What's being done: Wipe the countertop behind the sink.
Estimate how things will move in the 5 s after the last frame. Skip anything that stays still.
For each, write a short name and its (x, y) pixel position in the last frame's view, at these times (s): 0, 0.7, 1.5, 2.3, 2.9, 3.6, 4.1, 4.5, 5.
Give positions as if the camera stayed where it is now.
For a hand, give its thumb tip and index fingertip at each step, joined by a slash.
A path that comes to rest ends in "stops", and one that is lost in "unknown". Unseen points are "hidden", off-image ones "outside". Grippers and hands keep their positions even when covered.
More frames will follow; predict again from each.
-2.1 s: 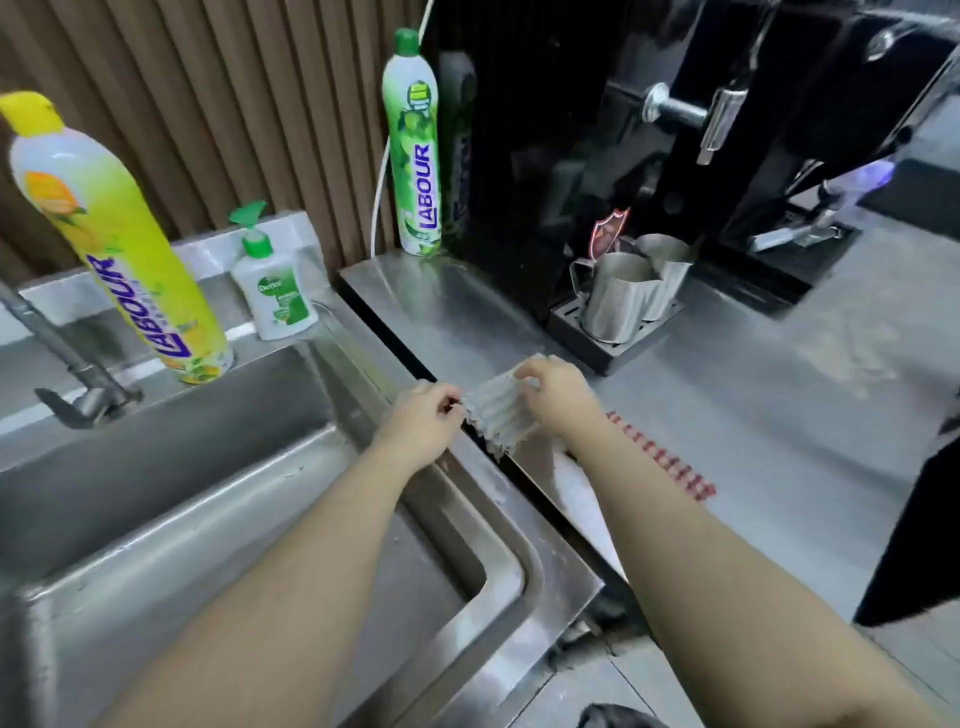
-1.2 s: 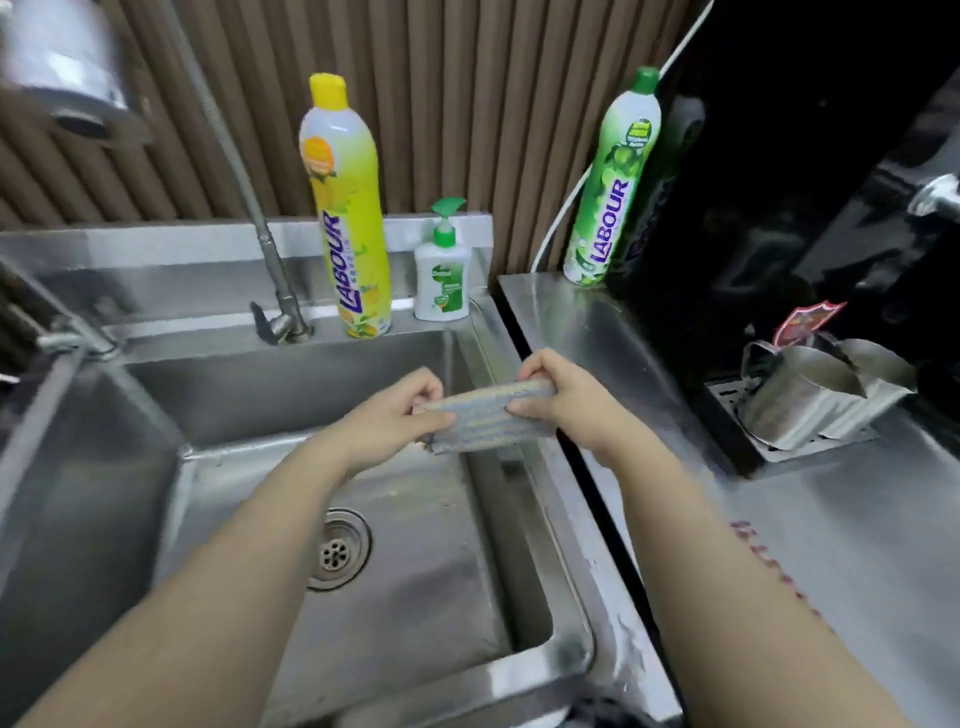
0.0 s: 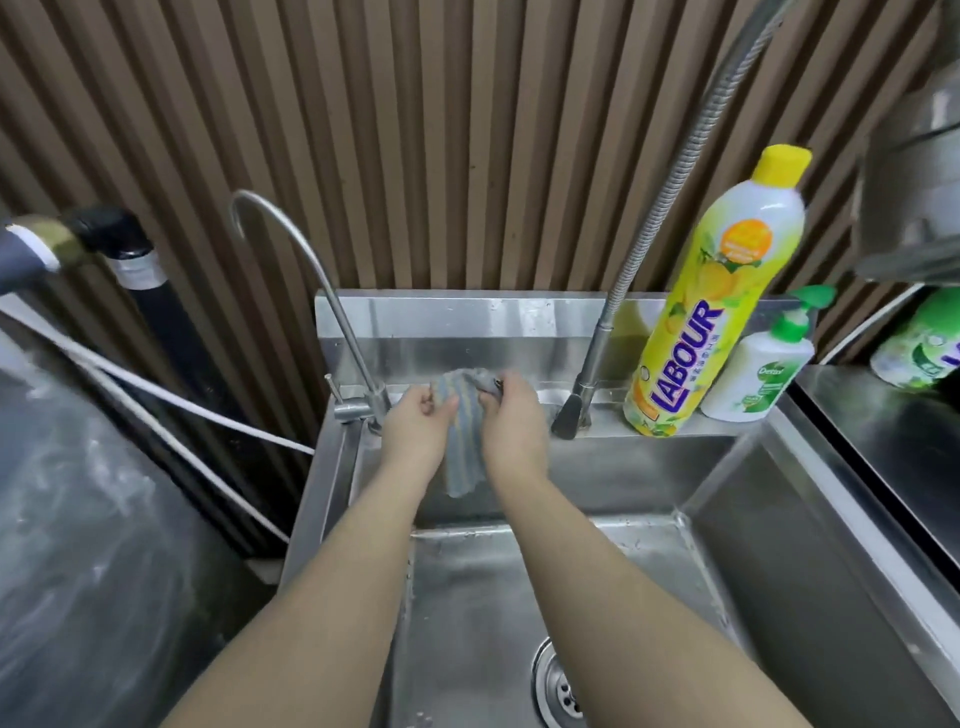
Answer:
gray-blue striped rag: (465, 425) (526, 404) (502, 397) (515, 402) (443, 404) (465, 404) (520, 315) (374, 329) (409, 358)
left hand: (457, 397)/(445, 411) (390, 454)/(387, 429) (371, 475)/(369, 436) (376, 469)/(375, 436) (373, 467)/(375, 436) (370, 467)/(375, 434) (368, 469)/(375, 433) stops
right hand: (496, 395)/(490, 398) (488, 421)/(520, 393) (484, 419)/(494, 385) (475, 413)/(501, 381) (424, 432)/(428, 392) (427, 432)/(441, 391) (499, 320)/(523, 281) (394, 366)/(340, 345) (418, 380)/(376, 370)

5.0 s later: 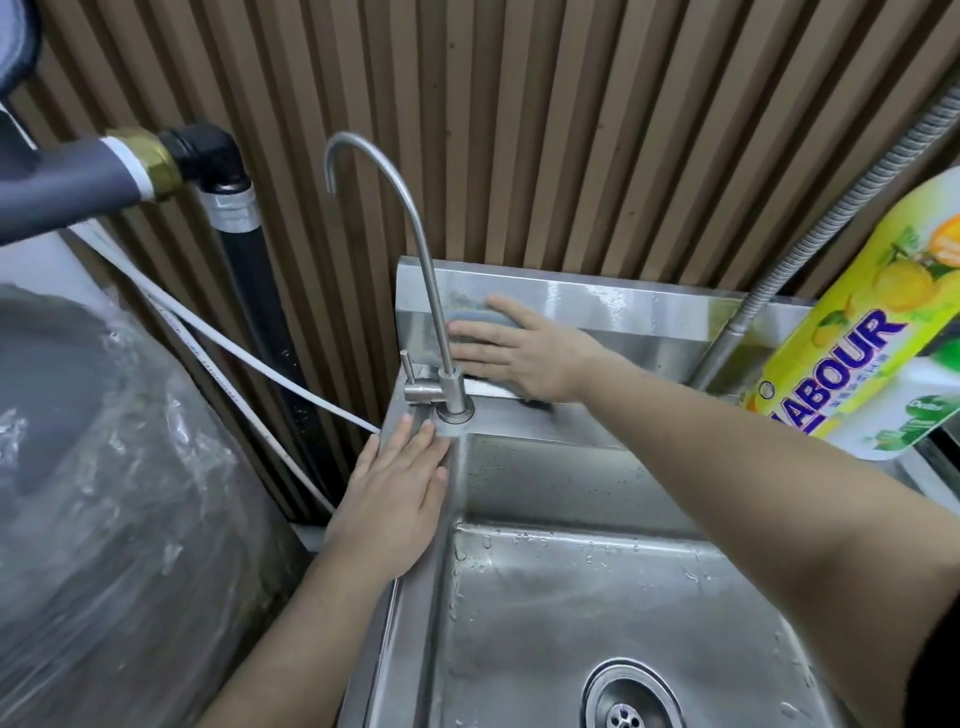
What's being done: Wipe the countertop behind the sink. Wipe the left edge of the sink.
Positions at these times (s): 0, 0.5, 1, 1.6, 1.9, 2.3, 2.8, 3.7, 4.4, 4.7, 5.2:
gray-blue striped rag: (487, 342) (595, 312) (623, 347) (644, 343) (651, 323) (548, 401) (551, 406) (400, 441) (427, 500) (440, 519) (423, 533)
left hand: (442, 467)/(449, 418) (442, 467)/(448, 421) (443, 466)/(447, 426) (444, 466)/(447, 431) (445, 465)/(447, 430) (446, 465)/(450, 430) (435, 478)/(437, 440) (383, 667)/(391, 580) (373, 704)/(385, 600) outside/(374, 628) outside/(365, 678)
right hand: (495, 368)/(451, 351) (559, 327)/(587, 279) (630, 329)/(668, 351) (642, 296)/(699, 358) (613, 315)/(651, 285) (530, 419)/(538, 388) (513, 451)/(534, 400) (373, 461)/(374, 414) (408, 531)/(402, 472) (410, 552)/(414, 491) (392, 579)/(396, 504)

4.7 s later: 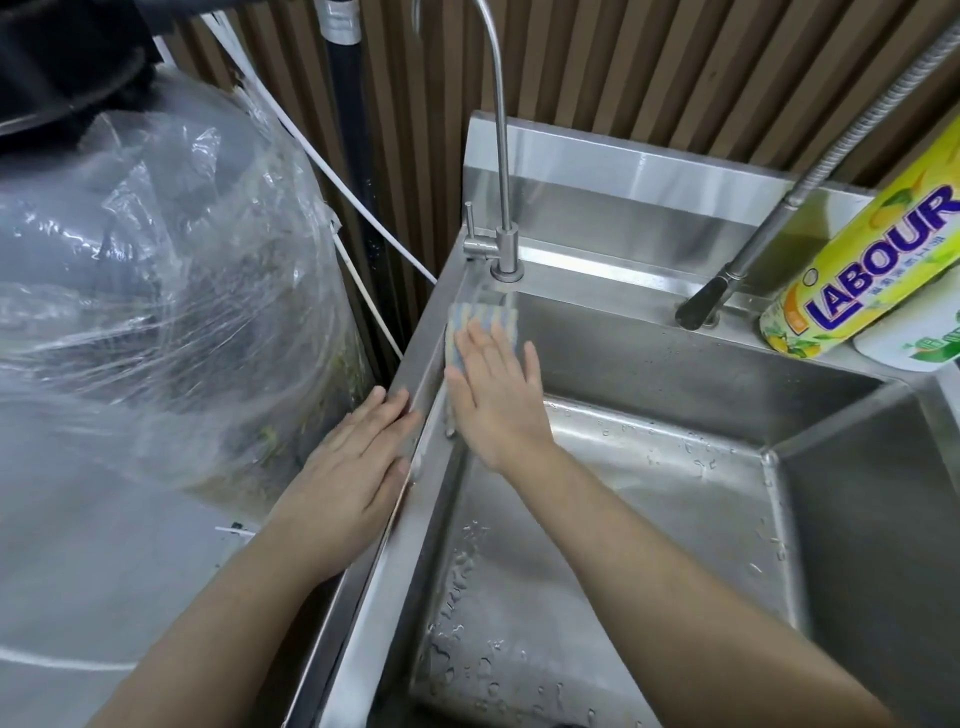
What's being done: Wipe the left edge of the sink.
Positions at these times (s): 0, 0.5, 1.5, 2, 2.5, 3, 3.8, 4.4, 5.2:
gray-blue striped rag: (482, 345) (467, 352) (412, 414) (439, 443) (434, 454) (422, 414) (353, 625) (330, 591) outside
left hand: (414, 459)/(422, 407) (406, 485)/(413, 436) (391, 579)/(392, 508) (383, 595)/(388, 525) outside/(336, 644) outside/(336, 646) outside/(270, 723) outside outside
right hand: (456, 362)/(463, 322) (439, 378)/(447, 329) (409, 453)/(376, 417) (439, 477)/(414, 424) (422, 480)/(400, 430) (402, 432)/(394, 384) (339, 677)/(316, 592) (280, 631)/(298, 542) outside

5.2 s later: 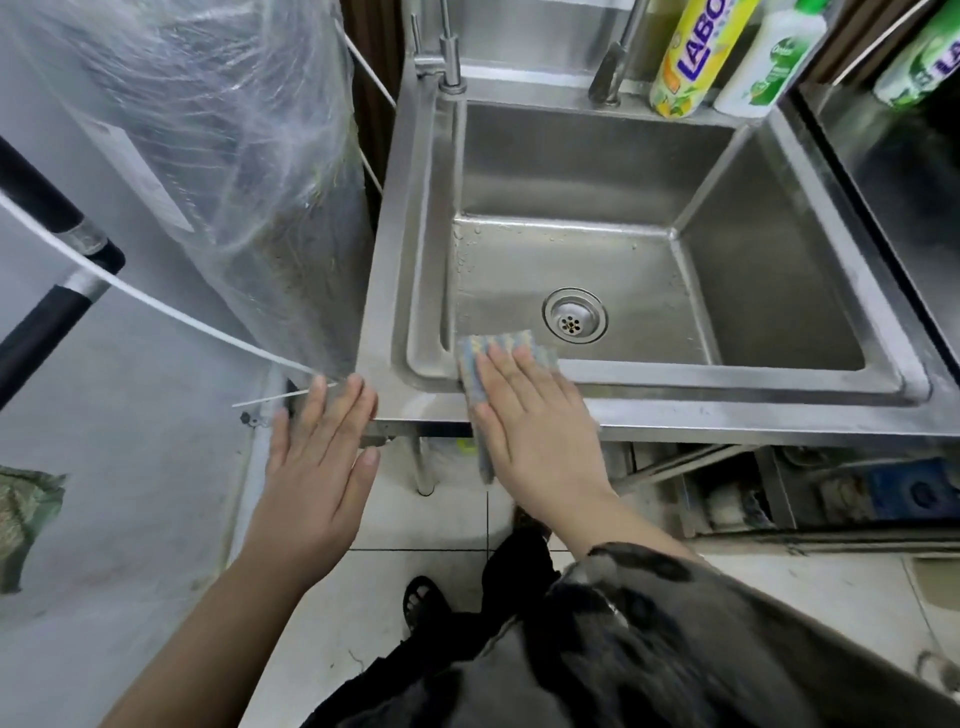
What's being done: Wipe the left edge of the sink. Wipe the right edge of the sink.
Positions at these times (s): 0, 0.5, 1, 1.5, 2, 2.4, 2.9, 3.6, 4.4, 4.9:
gray-blue striped rag: (507, 384) (692, 396) (845, 392) (899, 387) (894, 329) (906, 327) (903, 303) (818, 182) (804, 146) (803, 139)
left hand: (371, 446)/(374, 388) (426, 412)/(429, 374) (545, 411)/(539, 378) (773, 426)/(762, 395) (837, 430)/(836, 398) (887, 432)/(895, 400) (896, 414)/(905, 392) (881, 339)/(902, 317) (817, 215)/(836, 207) (823, 13)/outside
right hand: (485, 400)/(488, 361) (665, 405)/(666, 380) (833, 387)/(825, 379) (879, 386)/(860, 368) (872, 336)/(871, 298) (895, 339)/(868, 297) (908, 320)/(867, 281) (813, 185)/(806, 155) (796, 145)/(794, 118) (789, 142)/(791, 112)

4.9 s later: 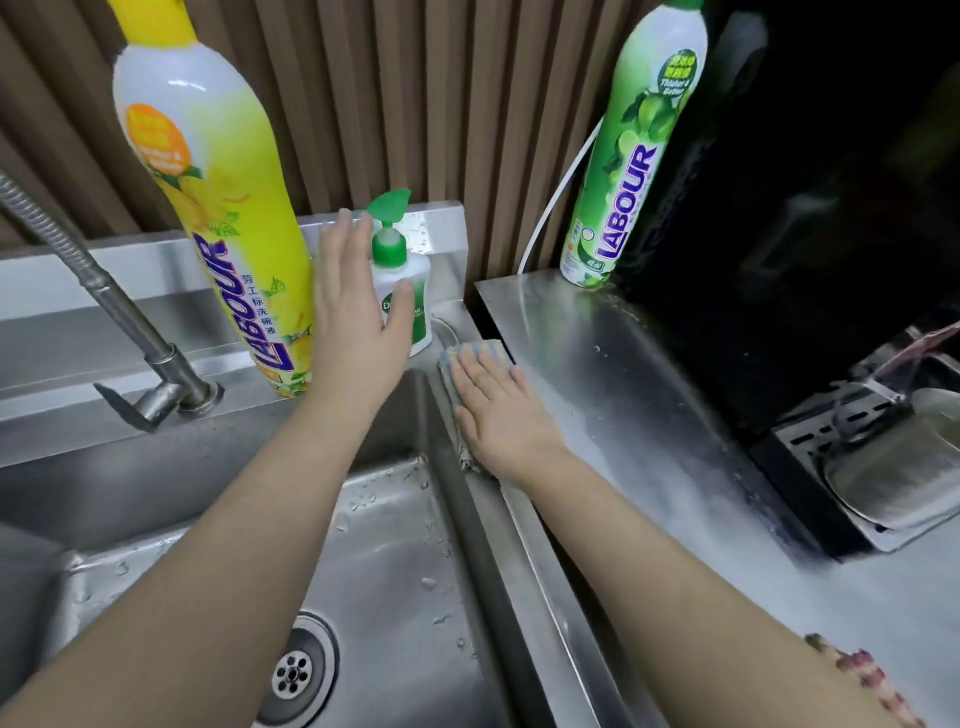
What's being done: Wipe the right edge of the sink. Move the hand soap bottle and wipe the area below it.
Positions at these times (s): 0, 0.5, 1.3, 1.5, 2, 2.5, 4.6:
gray-blue striped rag: (477, 386) (465, 346) (447, 339) (421, 334) (420, 334) (470, 419) (261, 371)
white hand soap bottle with green pump: (399, 296) (386, 233) (393, 213) (387, 216) (395, 215) (408, 284) (404, 301)
yellow Labour dish soap bottle: (225, 203) (225, 203) (225, 203) (225, 203) (225, 203) (225, 203) (76, 77)
left hand: (400, 280)/(361, 216) (407, 222)/(359, 166) (415, 196)/(369, 138) (411, 197)/(364, 138) (417, 198)/(375, 139) (429, 268)/(397, 217) (151, 52)/outside
right hand: (459, 400)/(454, 352) (440, 367)/(441, 322) (414, 354)/(420, 312) (381, 350)/(388, 307) (378, 351)/(397, 307) (444, 471)/(448, 421) (230, 403)/(231, 348)

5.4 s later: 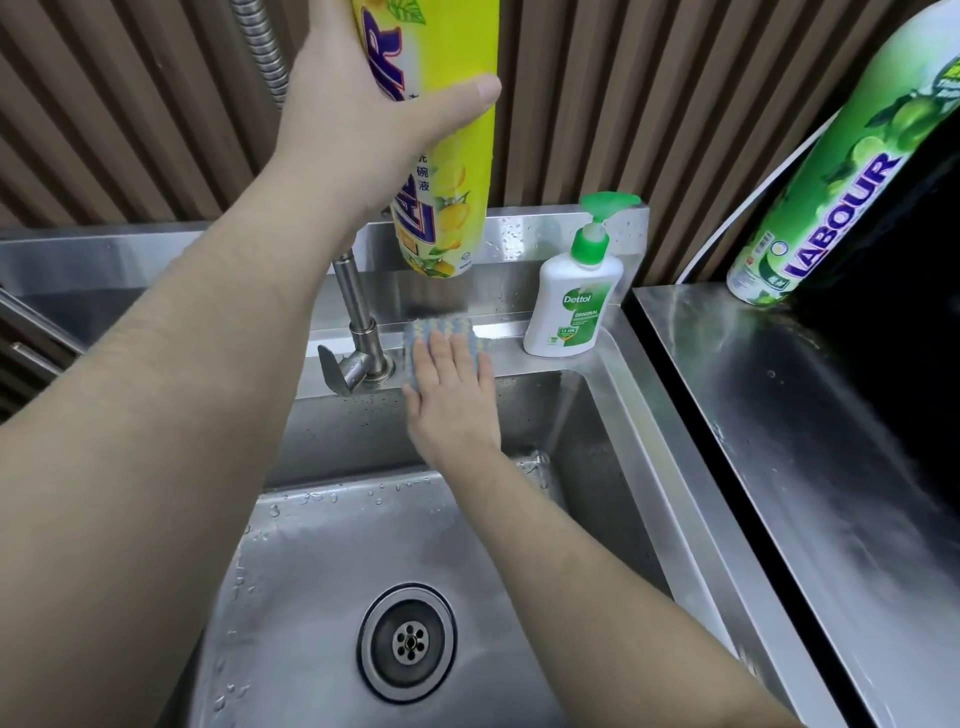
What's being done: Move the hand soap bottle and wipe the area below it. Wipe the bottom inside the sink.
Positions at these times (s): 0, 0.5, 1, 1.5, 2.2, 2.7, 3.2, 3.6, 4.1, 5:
gray-blue striped rag: (441, 353) (489, 355) (579, 420) (638, 438) (448, 585) (324, 616) (313, 563) (288, 537) (249, 574) (266, 655)
yellow Labour dish soap bottle: (435, 90) (434, 98) (457, 201) (454, 202) (451, 346) (451, 346) (451, 346) (451, 346) (451, 346) hidden
left hand: (502, 66)/outside (501, 116)/(403, 38) (512, 257)/(440, 188) (510, 321)/(433, 240) (257, 585)/(248, 540) (133, 596)/(143, 519) (130, 585)/(143, 519) (113, 586)/(125, 516) (58, 608)/(61, 533) outside
right hand: (408, 381)/(419, 332) (452, 374)/(478, 331) (608, 375)/(590, 392) (587, 480)/(605, 418) (437, 565)/(412, 570) (308, 650)/(308, 600) (306, 609)/(305, 559) (257, 575)/(269, 525) (227, 617)/(230, 565) (251, 714)/(249, 651)

